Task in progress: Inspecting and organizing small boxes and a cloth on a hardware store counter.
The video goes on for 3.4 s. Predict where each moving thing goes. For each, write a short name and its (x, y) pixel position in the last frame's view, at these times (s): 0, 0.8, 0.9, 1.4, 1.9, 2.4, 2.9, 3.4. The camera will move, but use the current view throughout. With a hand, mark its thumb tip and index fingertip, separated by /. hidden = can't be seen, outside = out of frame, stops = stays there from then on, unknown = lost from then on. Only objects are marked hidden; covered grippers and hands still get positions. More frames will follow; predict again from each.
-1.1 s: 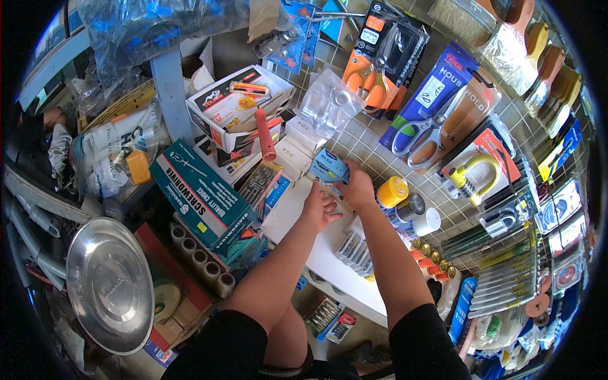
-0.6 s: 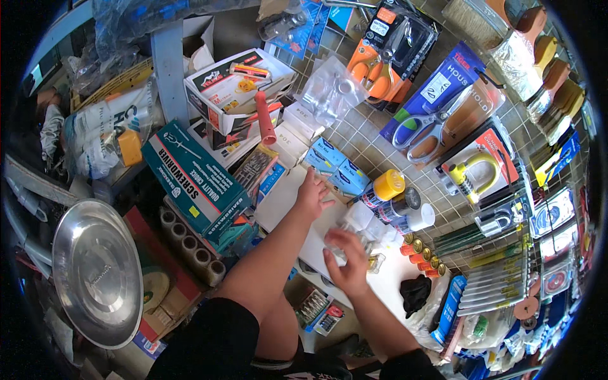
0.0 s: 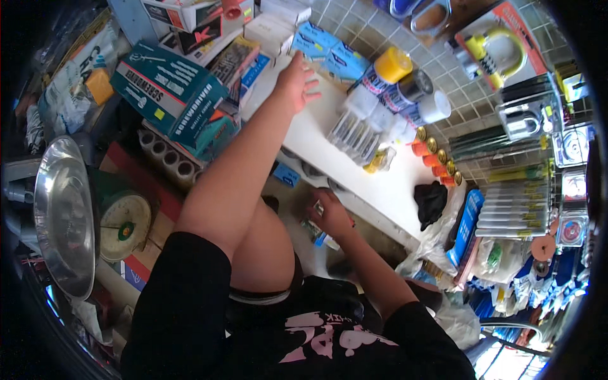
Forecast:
small light-blue box: (286, 174) (295, 181) (292, 182) (316, 210) (405, 117) (371, 45) (325, 19) (317, 18)
left hand: (301, 53)/(307, 68) (347, 81)/(340, 94) (344, 89)/(334, 98) (350, 128)/(340, 125) (370, 147)/(393, 103) (355, 74)/(347, 37) (336, 35)/(303, 27) (275, 15)/(308, 5)
right hand: (310, 212)/(311, 194) (293, 207)/(289, 197) (290, 206)/(288, 195) (328, 231)/(316, 223) (393, 166)/(386, 151) (390, 178)/(393, 164) (406, 198)/(413, 188) (398, 196)/(404, 188)

